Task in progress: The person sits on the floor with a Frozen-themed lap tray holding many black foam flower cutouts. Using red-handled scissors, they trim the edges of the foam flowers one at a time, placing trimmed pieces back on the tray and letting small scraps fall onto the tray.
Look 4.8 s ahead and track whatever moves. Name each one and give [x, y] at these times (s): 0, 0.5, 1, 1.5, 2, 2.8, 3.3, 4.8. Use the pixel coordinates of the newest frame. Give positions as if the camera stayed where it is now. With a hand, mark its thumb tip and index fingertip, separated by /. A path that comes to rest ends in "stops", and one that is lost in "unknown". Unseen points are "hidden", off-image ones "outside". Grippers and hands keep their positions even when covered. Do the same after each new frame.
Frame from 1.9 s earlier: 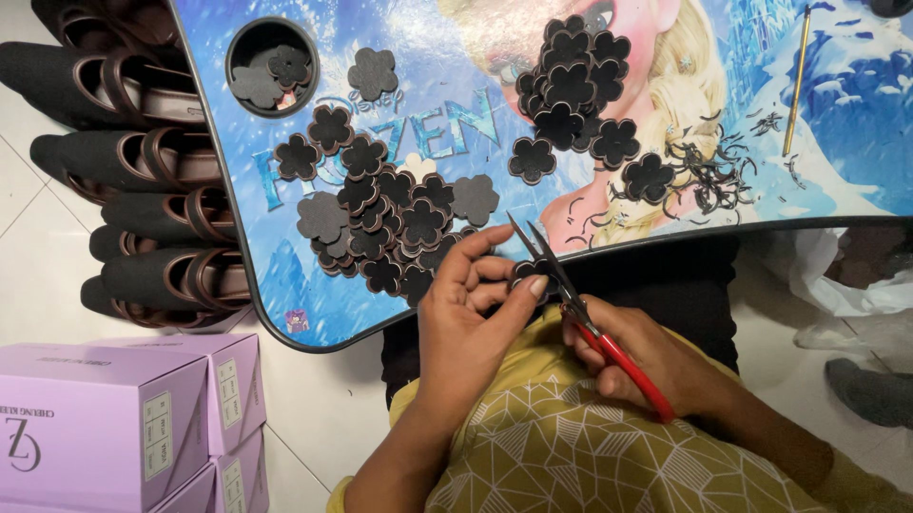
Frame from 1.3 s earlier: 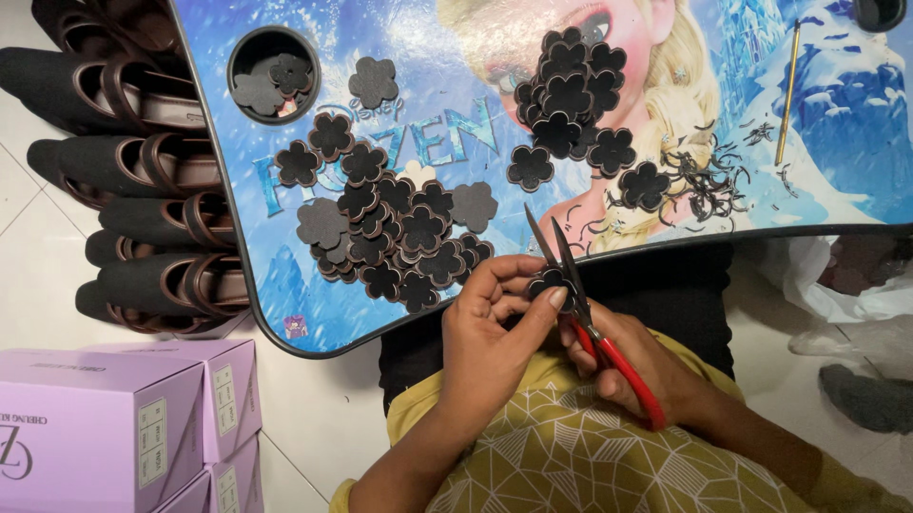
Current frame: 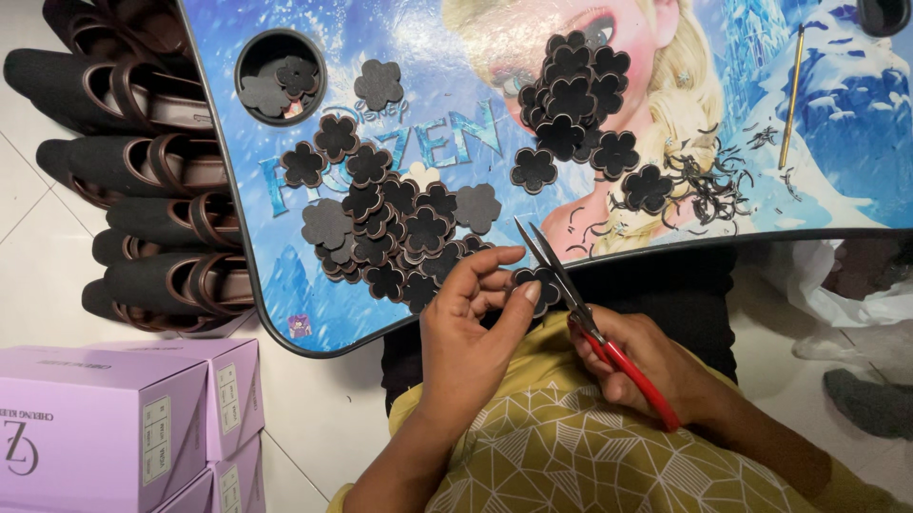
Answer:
left hand: [533, 290]/[519, 255] [535, 288]/[512, 242] [547, 295]/[526, 250] [542, 294]/[519, 248] [531, 291]/[504, 242] [530, 285]/[503, 240] [545, 292]/[527, 246] [524, 290]/[502, 241]
right hand: [613, 387]/[591, 357] [618, 391]/[584, 357] [613, 392]/[564, 334] [616, 395]/[589, 354] [618, 399]/[597, 361] [625, 393]/[583, 354] [624, 386]/[572, 340] [628, 397]/[604, 362]

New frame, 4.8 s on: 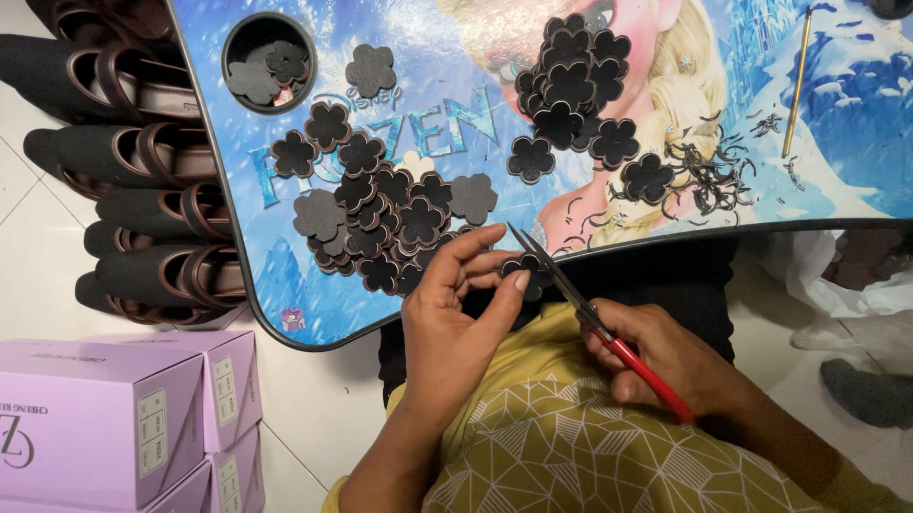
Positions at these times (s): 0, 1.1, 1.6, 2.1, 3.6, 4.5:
black foam flower cutout: [525, 275] [516, 269] [531, 274] [508, 258] [490, 246] [484, 242]
left hand: [521, 282]/[499, 232] [515, 276]/[474, 216] [530, 282]/[489, 221] [507, 266]/[470, 222] [486, 256]/[456, 225] [480, 249]/[452, 217]
right hand: [625, 389]/[602, 354] [615, 400]/[615, 363] [616, 391]/[577, 351] [622, 389]/[579, 352] [640, 391]/[583, 365] [632, 384]/[583, 364]

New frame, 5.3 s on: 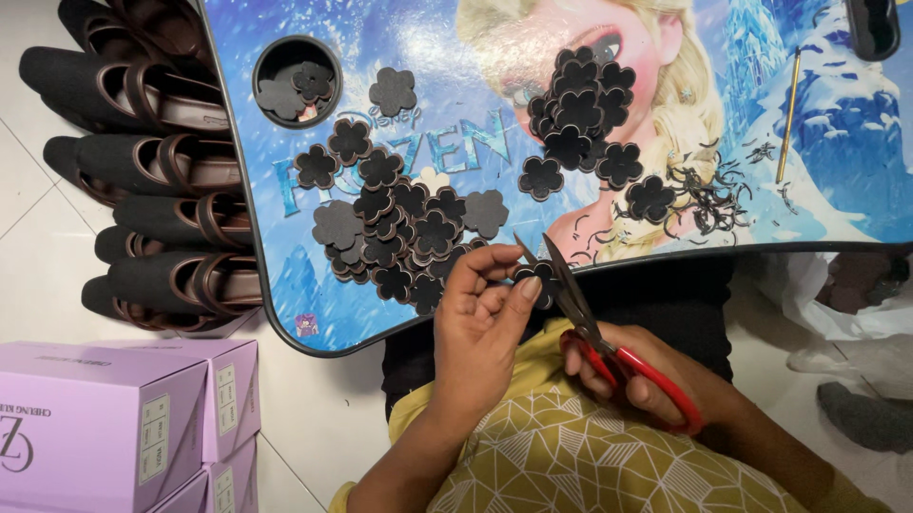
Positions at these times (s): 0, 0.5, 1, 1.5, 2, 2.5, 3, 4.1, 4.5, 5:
black foam flower cutout: [536, 284] [550, 291] [548, 294] [560, 303] [564, 308] [564, 304] [565, 309] [558, 302] [551, 300] [546, 301]
left hand: [532, 288]/[517, 253] [544, 296]/[535, 271] [541, 296]/[538, 274] [564, 307]/[555, 285] [567, 311]/[555, 286] [565, 304]/[556, 280] [571, 312]/[559, 286] [557, 307]/[550, 275] [548, 304]/[539, 274] [539, 302]/[526, 264]
right hand: [644, 386]/[578, 374] [630, 388]/[568, 359] [637, 391]/[566, 362] [634, 388]/[566, 351] [625, 392]/[563, 334] [624, 391]/[571, 344] [625, 397]/[557, 305] [626, 394]/[583, 353] [634, 399]/[601, 364] [641, 403]/[617, 372]

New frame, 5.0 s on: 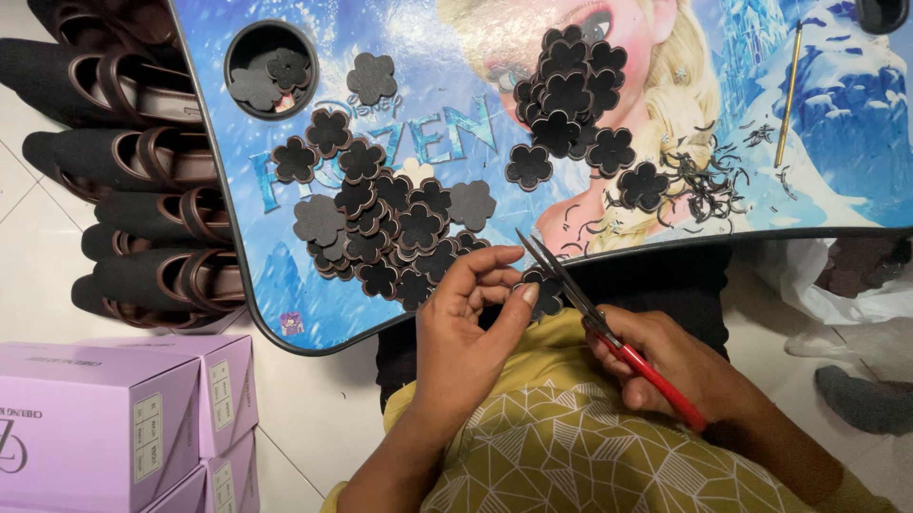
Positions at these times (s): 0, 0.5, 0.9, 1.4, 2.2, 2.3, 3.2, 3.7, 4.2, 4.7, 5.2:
red-handled scissors: [598, 325] [598, 330] [596, 329] [597, 313] [611, 257] [616, 262] [630, 273] [634, 268] [636, 280] [634, 284] [632, 286]
black foam flower cutout: [539, 291] [532, 290] [528, 284] [541, 270] [565, 191] [572, 195] [585, 212] [592, 207] [610, 235] [602, 239] [604, 252]
left hand: [532, 292]/[519, 254] [517, 287]/[502, 249] [507, 275]/[489, 241] [524, 255]/[509, 229] [569, 208]/[541, 145] [574, 214]/[549, 151] [588, 229]/[562, 167] [595, 217]/[571, 158] [607, 242]/[598, 214] [598, 242]/[590, 217] [604, 254]/[591, 234]
right hand: [635, 394]/[612, 361] [639, 399]/[623, 369] [637, 398]/[621, 366] [650, 388]/[592, 345] [659, 333]/[572, 286] [661, 338]/[580, 288] [676, 356]/[609, 319] [684, 350]/[604, 303] [694, 356]/[582, 297] [696, 359]/[584, 304] [688, 356]/[576, 285]

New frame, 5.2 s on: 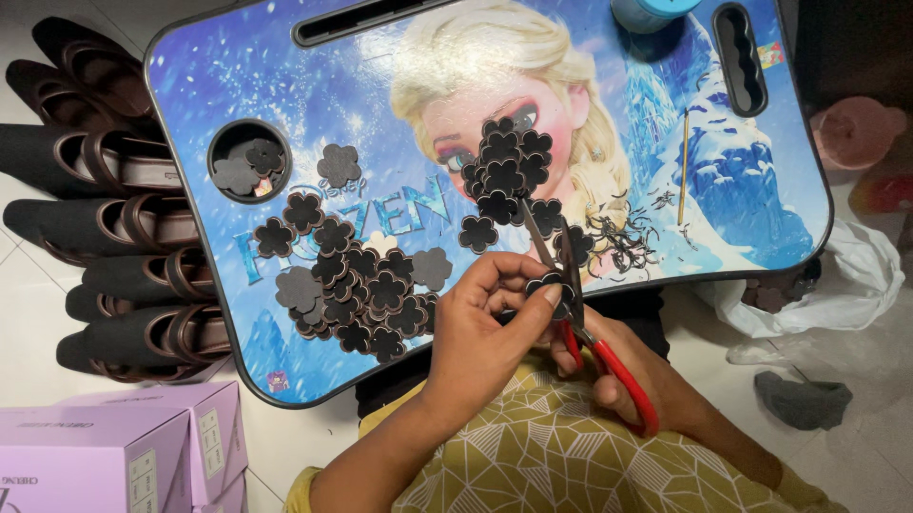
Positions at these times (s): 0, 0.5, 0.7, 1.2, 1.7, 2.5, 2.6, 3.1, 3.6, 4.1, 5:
red-handled scissors: [578, 322] [578, 324] [579, 326] [576, 319] [571, 315] [586, 306] [593, 301] [567, 327] [587, 331] [573, 308] [564, 314]
black foam flower cutout: [549, 296] [552, 300] [552, 300] [541, 301] [532, 299] [509, 272] [489, 237] [467, 213] stops
black foam flower cutout: [431, 268] [431, 268] [431, 268] [431, 268] [431, 268] [431, 268] [431, 268] [431, 268] [444, 273] [477, 252] [502, 273]
left hand: [552, 294]/[542, 276] [554, 296]/[546, 277] [555, 300]/[542, 278] [544, 300]/[534, 277] [534, 297]/[525, 275] [510, 276]/[496, 245] [491, 238]/[458, 193] [395, 251]/[367, 216] [454, 274]/[441, 257] [472, 267]/[458, 244] [506, 284]/[489, 239]
right hand: [618, 388]/[535, 318] [621, 391]/[530, 311] [620, 389]/[540, 329] [609, 391]/[564, 353] [611, 391]/[583, 360] [619, 372]/[599, 352] [622, 360]/[598, 345] [587, 354]/[591, 361] [607, 383]/[608, 372] [593, 362]/[567, 345] [595, 380]/[545, 342]

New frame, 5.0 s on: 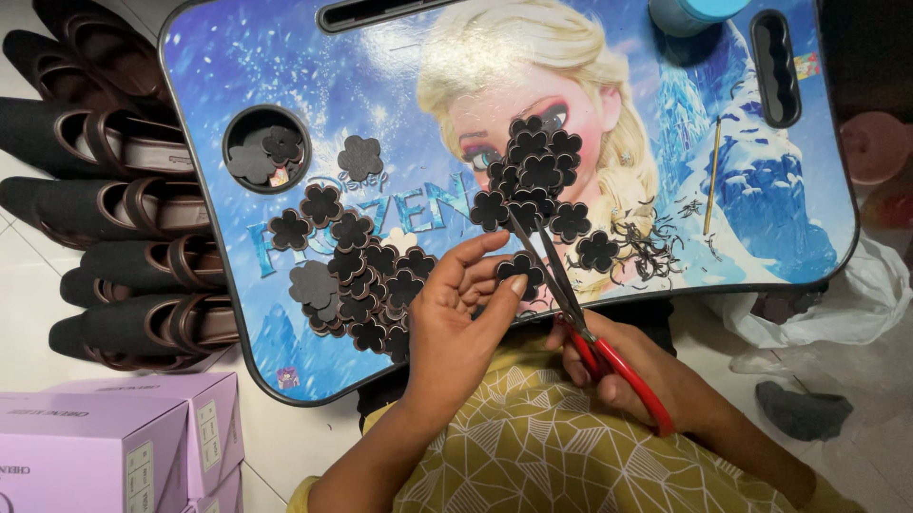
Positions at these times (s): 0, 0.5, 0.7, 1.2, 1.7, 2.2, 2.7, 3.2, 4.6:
black foam flower cutout: [521, 275] [531, 288] [537, 296] [548, 302] [550, 303] [541, 299] [523, 296] [532, 292] [539, 291]
left hand: [520, 285]/[504, 239] [529, 289]/[524, 253] [533, 295]/[529, 271] [545, 295]/[537, 280] [547, 300]/[537, 282] [541, 299]/[527, 264] [536, 292]/[536, 264] [540, 300]/[530, 271] [540, 299]/[533, 272]
right hand: [611, 387]/[554, 345] [611, 396]/[555, 345] [610, 406]/[559, 351] [613, 399]/[568, 357] [616, 403]/[583, 368] [617, 404]/[594, 372] [618, 396]/[578, 356] [606, 405]/[569, 351] [609, 406]/[570, 353]

